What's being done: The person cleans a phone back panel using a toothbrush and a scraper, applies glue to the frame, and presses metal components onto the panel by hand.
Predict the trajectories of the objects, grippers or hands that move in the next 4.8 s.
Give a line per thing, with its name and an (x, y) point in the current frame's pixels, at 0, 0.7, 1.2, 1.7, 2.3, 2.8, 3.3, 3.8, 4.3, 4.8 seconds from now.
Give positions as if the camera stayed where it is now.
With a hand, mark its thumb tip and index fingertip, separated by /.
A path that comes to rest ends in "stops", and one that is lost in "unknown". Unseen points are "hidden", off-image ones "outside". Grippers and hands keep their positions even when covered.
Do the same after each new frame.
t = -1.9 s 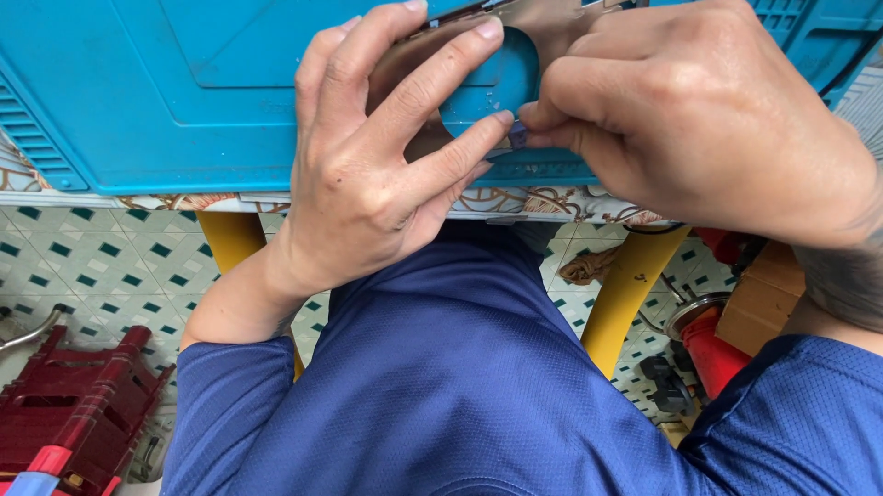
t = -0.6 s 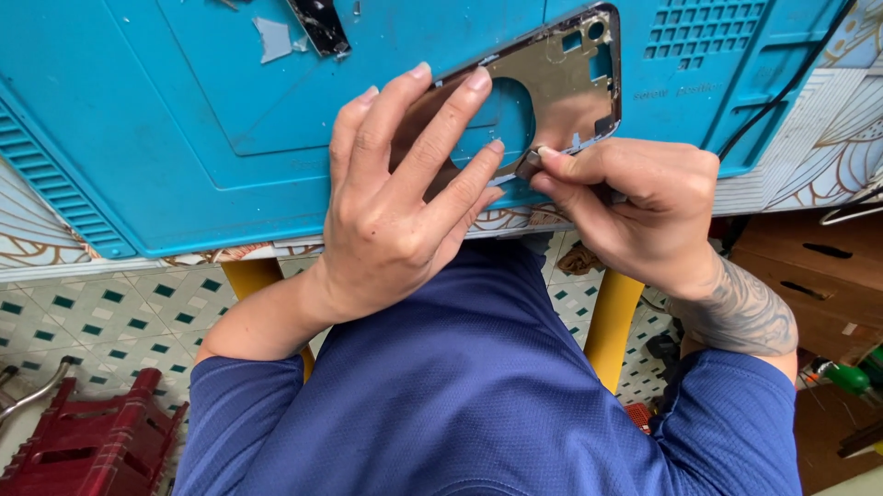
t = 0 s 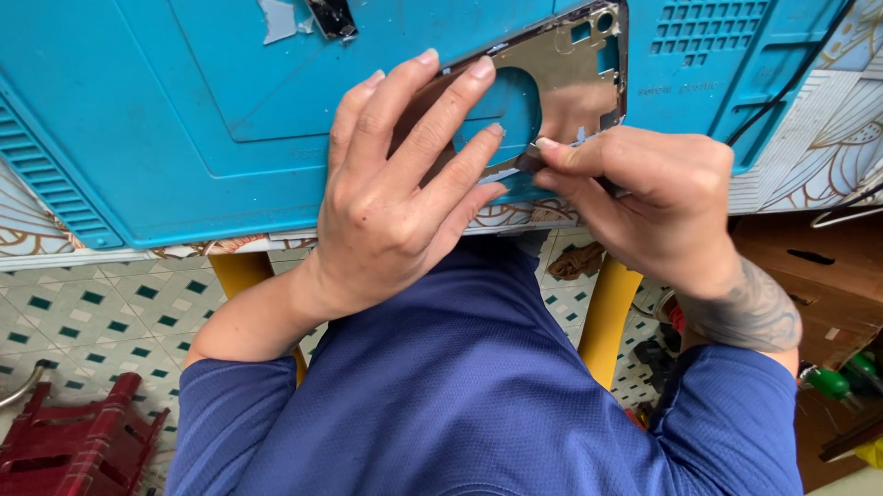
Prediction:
metal phone back panel with oval cutout: (499, 112) (493, 101) (486, 100) (483, 98) (486, 98) (483, 99) (482, 98) (481, 100) (487, 104) (486, 109)
small scraper blade: (530, 160) (497, 158) (493, 153) (496, 154) (495, 155) (496, 155) (495, 153) (496, 152) (513, 132) (531, 111)
left hand: (507, 173)/(490, 135) (504, 164)/(488, 133) (492, 159)/(491, 122) (500, 160)/(489, 123) (496, 160)/(486, 132) (495, 157)/(483, 137) (499, 162)/(486, 131) (494, 155)/(486, 126) (496, 168)/(495, 141) (501, 166)/(501, 170)
right hand: (535, 172)/(553, 166) (509, 139)/(509, 141) (502, 127)/(513, 149) (523, 130)/(497, 140) (532, 121)/(499, 140) (528, 122)/(500, 135) (534, 129)/(500, 136) (527, 122)/(505, 136) (523, 143)/(510, 140) (542, 86)/(553, 89)

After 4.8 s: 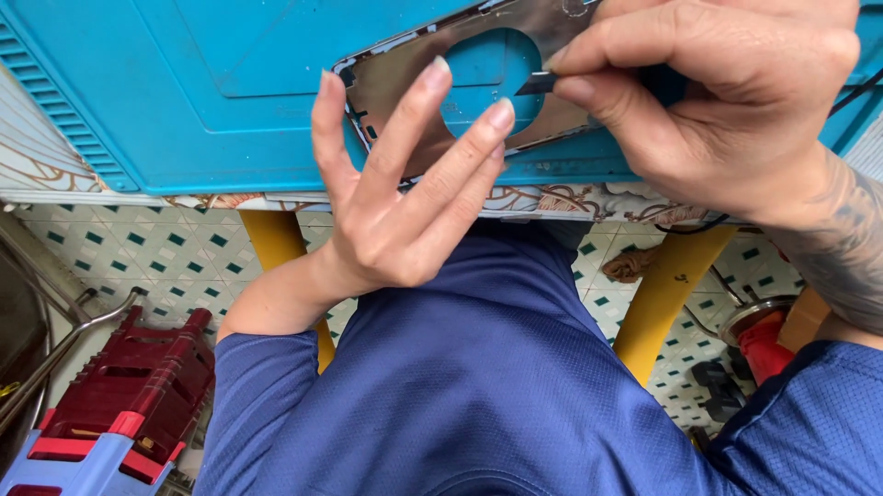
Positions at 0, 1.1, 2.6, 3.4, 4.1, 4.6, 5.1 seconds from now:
metal phone back panel with oval cutout: (488, 80) (477, 79) (464, 64) (457, 65) (449, 31) stops
small scraper blade: (537, 84) (518, 125) (487, 120) (476, 128) (481, 59) stops
left hand: (500, 146)/(502, 151) (389, 109)/(340, 68) (470, 140)/(426, 68) (468, 119)/(455, 115) (469, 106)/(457, 104) (462, 93)/(467, 105) (470, 96)/(453, 115)
right hand: (550, 55)/(566, 58) (527, 96)/(543, 96) (478, 90)/(511, 97) (480, 116)/(495, 110) (482, 55)/(498, 35) stops

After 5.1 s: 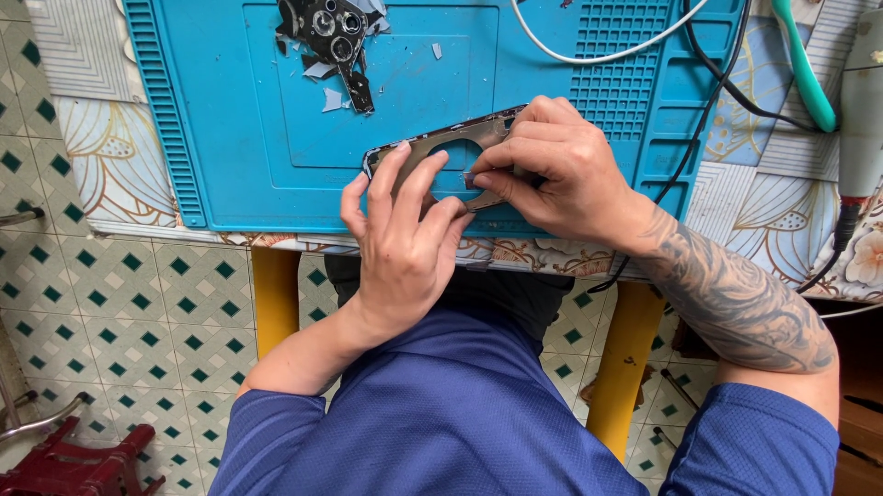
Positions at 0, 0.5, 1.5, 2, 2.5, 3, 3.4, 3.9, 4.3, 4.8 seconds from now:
metal phone back panel with oval cutout: (453, 168) (451, 169) (449, 173) (451, 165) (454, 169) (455, 172) (454, 176) (454, 176) (445, 168) (425, 168)
small scraper blade: (470, 180) (469, 182) (464, 199) (454, 195) (447, 197) (449, 198) (443, 210) (451, 201) (454, 195) (451, 194)
left hand: (463, 206)/(452, 214) (456, 210)/(448, 208) (305, 131)/(308, 130) (458, 208)/(424, 168) (463, 212)/(426, 174) (463, 208)/(421, 190) (454, 210)/(420, 184) (457, 211)/(421, 187) (446, 214)/(427, 184) (444, 204)/(443, 207)
right hand: (469, 177)/(477, 171) (467, 180)/(476, 171) (460, 200)/(467, 179) (450, 188)/(459, 186) (450, 176)/(456, 187) (461, 166)/(457, 192) (454, 185)/(459, 195) (458, 183)/(458, 196) (456, 185)/(462, 184) (441, 153)/(455, 156)

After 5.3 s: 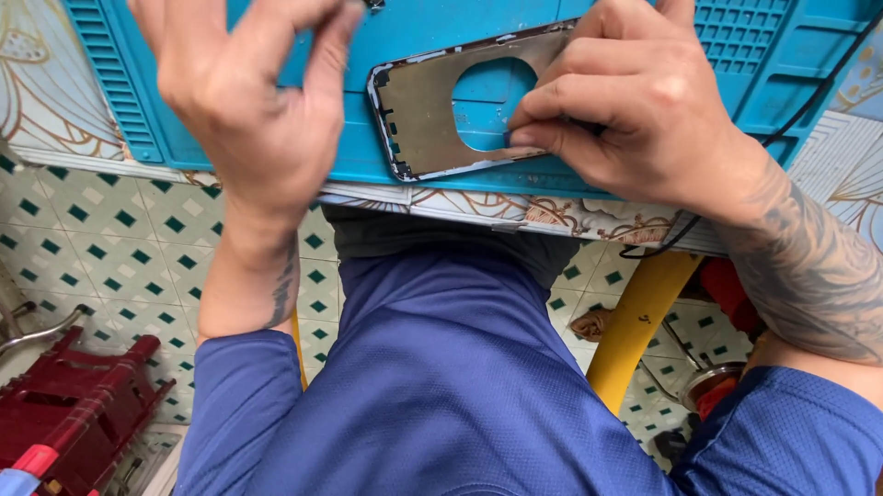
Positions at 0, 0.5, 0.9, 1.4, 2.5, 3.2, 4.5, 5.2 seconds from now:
metal phone back panel with oval cutout: (495, 103) (492, 93) (495, 93) (496, 86) (527, 120) (527, 120) (518, 119) (518, 122)
small scraper blade: (505, 143) (502, 141) (501, 140) (493, 128) hidden hidden hidden hidden
right hand: (503, 124)/(522, 121) (501, 124)/(517, 129) (503, 121)/(513, 128) (508, 96)/(517, 119) (536, 125)/(553, 122) (537, 144)/(547, 140) (517, 140)/(535, 144) (509, 149)/(528, 151)

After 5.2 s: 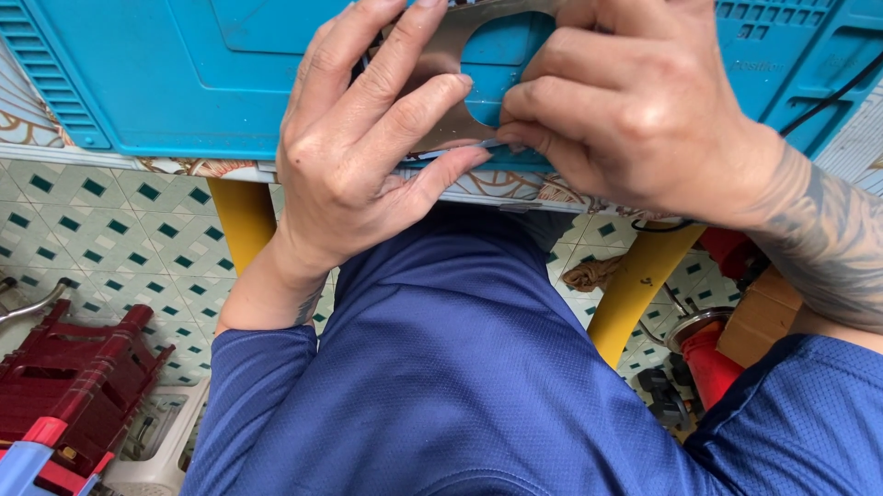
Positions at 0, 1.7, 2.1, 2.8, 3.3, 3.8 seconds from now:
metal phone back panel with oval cutout: (508, 69) (497, 86) (493, 79) (493, 77) (492, 83) (488, 74)
small scraper blade: hidden hidden hidden (490, 142) (539, 143) (530, 132)
left hand: (494, 136)/(459, 80) outside/(201, 50) (460, 163)/(408, 70) (459, 141)/(386, 87) (440, 158)/(403, 91) (423, 171)/(397, 95)
right hand: (496, 105)/(520, 106) (517, 94)/(529, 102) (501, 125)/(517, 115) (498, 143)/(509, 113) (541, 138)/(510, 117) (564, 134)/(538, 122)

